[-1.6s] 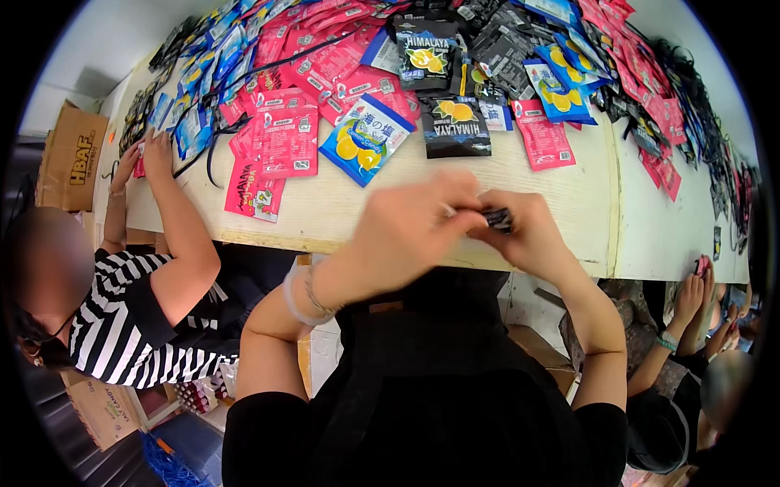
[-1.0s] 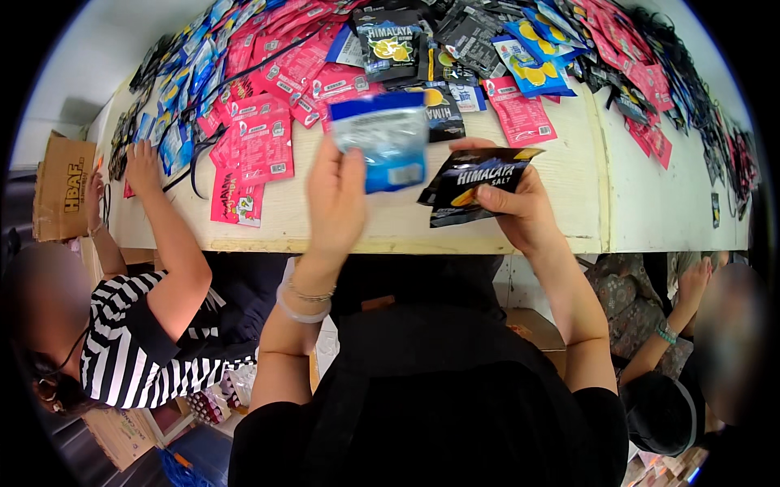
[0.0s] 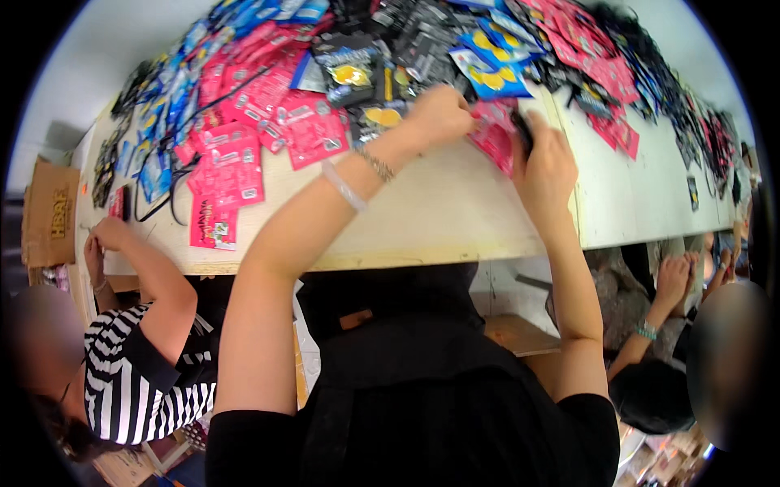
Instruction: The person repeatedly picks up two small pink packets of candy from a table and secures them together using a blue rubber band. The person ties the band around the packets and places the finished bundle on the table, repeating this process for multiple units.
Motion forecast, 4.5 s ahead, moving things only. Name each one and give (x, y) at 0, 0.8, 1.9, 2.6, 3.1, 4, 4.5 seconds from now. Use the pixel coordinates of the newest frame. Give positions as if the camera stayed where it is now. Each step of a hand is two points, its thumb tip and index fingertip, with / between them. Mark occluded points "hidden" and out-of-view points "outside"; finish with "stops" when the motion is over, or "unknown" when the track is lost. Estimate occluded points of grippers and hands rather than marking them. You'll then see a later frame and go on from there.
pink Himalaya candy packet: (494, 134) (481, 198) (350, 261) (385, 367) (481, 352) (431, 303) (413, 271)
black Himalaya candy packets: (522, 131) (494, 189) (315, 224) (398, 322) (449, 353) (404, 277) (387, 231)
dark blue ribbon: (225, 95) (225, 95) (381, 209) (399, 312) (465, 308) (464, 306) (436, 275)
left hand: (473, 124)/(458, 125) (458, 197)/(483, 171) (356, 313)/(366, 289) (327, 319)/(351, 326) (410, 278)/(412, 280) (397, 311)/(403, 300) (402, 369)/(413, 357)
right hand: (516, 138)/(530, 116) (451, 203)/(465, 173) (355, 267)/(349, 239) (381, 388)/(376, 347) (475, 387)/(476, 304) (446, 299)/(444, 258) (423, 257)/(430, 229)

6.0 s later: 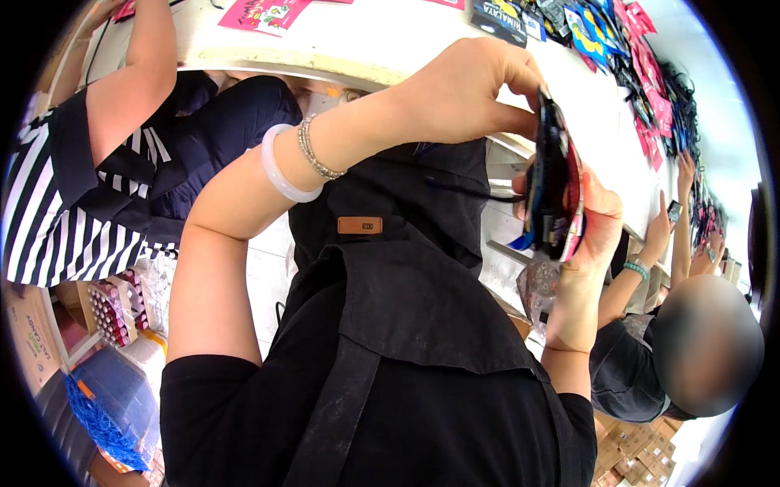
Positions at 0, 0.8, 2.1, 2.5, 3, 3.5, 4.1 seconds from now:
pink Himalaya candy packet: (573, 195) (527, 180) (467, 235) (486, 215) (510, 163) (538, 198) (523, 205)
black Himalaya candy packets: (548, 177) (488, 177) (422, 220) (444, 203) (486, 135) (520, 174) (507, 184)
blue lemon candy packet: (524, 240) hidden (412, 272) (424, 250) (455, 167) (498, 212) (479, 241)
dark blue ribbon: (494, 197) (542, 167) (476, 208) (497, 207) (523, 179) (487, 213) (523, 219)
left hand: (526, 128)/(538, 110) (497, 134)/(511, 133) (446, 143)/(462, 129) (439, 176)/(443, 172) (447, 184)/(458, 166) (445, 178)/(458, 166) (454, 155)/(461, 136)
right hand: (590, 174)/(541, 138) (543, 181)/(521, 145) (475, 244)/(450, 198) (495, 221)/(482, 174) (527, 149)/(511, 128) (555, 180)/(520, 155) (537, 196)/(506, 153)

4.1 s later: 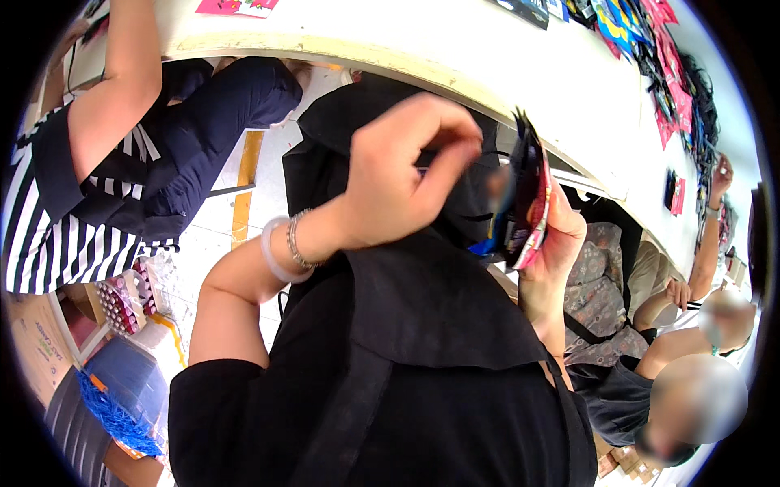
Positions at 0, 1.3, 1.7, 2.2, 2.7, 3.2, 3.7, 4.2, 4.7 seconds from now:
pink Himalaya candy packet: (536, 207) (440, 215) (434, 217) (429, 216) (435, 214) (430, 219) (426, 220) (429, 221) (435, 222)
black Himalaya candy packets: (520, 183) (467, 174) (455, 175) (452, 175) (462, 172) (457, 176) (453, 175) hidden hidden
dark blue ribbon: (536, 225) (439, 201) (431, 203) (428, 199) (436, 199) (431, 202) (428, 216) (432, 221) (435, 222)
left hand: (462, 149)/(470, 129) (415, 203)/(423, 202) (422, 183)/(418, 196) (407, 179)/(425, 183) (428, 176)/(425, 185) (430, 154)/(418, 178) (424, 170)/(414, 175) (437, 179)/(423, 187) (445, 181)/(431, 192)
right hand: (553, 199)/(520, 146) (435, 236)/(435, 198) (428, 246)/(424, 210) (426, 231)/(417, 205) (436, 221)/(421, 200) (423, 234)/(417, 208) (450, 214)/(423, 200) (485, 208)/(462, 226) (483, 223)/(483, 224)

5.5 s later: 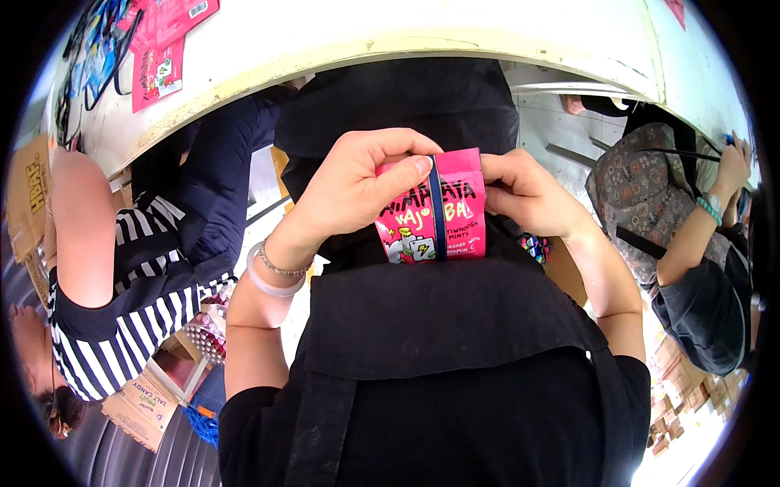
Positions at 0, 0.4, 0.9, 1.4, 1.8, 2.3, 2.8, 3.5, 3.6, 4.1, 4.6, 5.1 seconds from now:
pink Himalaya candy packet: (434, 207) (436, 208) (433, 203) (457, 177) (443, 154) (442, 173) (428, 184) (420, 116) (432, 112) (444, 106) (445, 117) (435, 119)
dark blue ribbon: (438, 205) (437, 208) (436, 203) (468, 176) (450, 155) (447, 172) (432, 183) (420, 108) (429, 99) (443, 100) (434, 164) (438, 129)
left hand: (428, 165)/(434, 168) (423, 165)/(423, 176) (424, 156)/(424, 166) (411, 184)/(400, 186) (407, 166)/(404, 169) (420, 214)/(393, 136) (421, 229)/(427, 171) (413, 136)/(401, 138) (430, 127)/(422, 126) (456, 141)/(455, 126) (444, 138)/(450, 125) (454, 167)/(462, 154)
right hand: (477, 200)/(441, 180) (482, 191)/(465, 197) (447, 221)/(435, 210) (472, 175)/(456, 171) (456, 134)/(439, 137) (452, 176)/(450, 182) (429, 211)/(437, 198) (413, 149)/(452, 146) (425, 142)/(459, 141) (464, 150)/(458, 128) (468, 155)/(454, 142) (451, 135)/(460, 136)

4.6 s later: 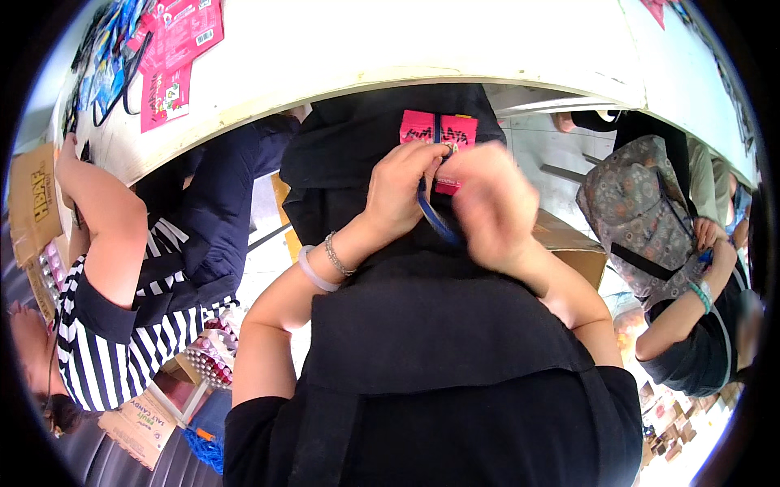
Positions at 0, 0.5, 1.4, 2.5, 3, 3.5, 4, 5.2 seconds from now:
pink Himalaya candy packet: (439, 144) (431, 145) (434, 159) (448, 171) (450, 173) (450, 187) (445, 155) (440, 169)
dark blue ribbon: (429, 189) (433, 155) (430, 166) (445, 165) (433, 178) (449, 189) (444, 161) (439, 167)
left hand: (440, 164)/(444, 151) (450, 192)/(456, 179) (405, 154)/(401, 155) (426, 141)/(431, 154) (418, 130)/(426, 145) (438, 204)/(434, 198) (444, 186)/(434, 162) (426, 174)/(432, 165)
right hand: (460, 179)/(447, 167) (446, 161)/(455, 161) (449, 154)/(441, 156) (468, 160)/(466, 159) (450, 179)/(439, 165) (455, 189)/(455, 198) (448, 160)/(449, 163) (460, 178)/(444, 173)

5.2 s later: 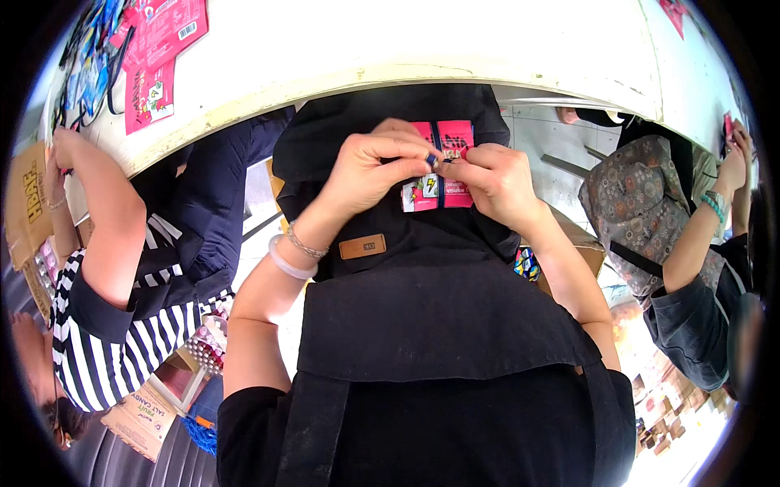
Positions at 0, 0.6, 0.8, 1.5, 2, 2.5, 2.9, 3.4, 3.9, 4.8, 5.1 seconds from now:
pink Himalaya candy packet: (439, 167) (441, 169) (434, 173) (435, 178) (435, 181) (438, 182) (440, 184) (444, 183) (442, 186) hidden hidden
dark blue ribbon: (438, 164) (439, 163) (432, 170) (433, 178) (432, 178) (441, 179) (442, 186) (444, 183) (443, 190) hidden hidden
left hand: (424, 172)/(430, 163) (428, 163)/(427, 143) (415, 172)/(419, 159) (425, 177)/(428, 171) (423, 180)/(425, 170) (424, 185)/(422, 176) (433, 185)/(434, 177) (429, 173)/(425, 166) (407, 183)/(405, 182) outside outside
right hand: (459, 176)/(443, 170) (437, 157)/(439, 147) (442, 158)/(441, 149) (441, 194)/(438, 179) (445, 183)/(447, 179) (446, 183)/(441, 171) (444, 192)/(452, 185) (455, 186)/(456, 181) (482, 197)/(481, 193) (572, 238)/(582, 224) outside

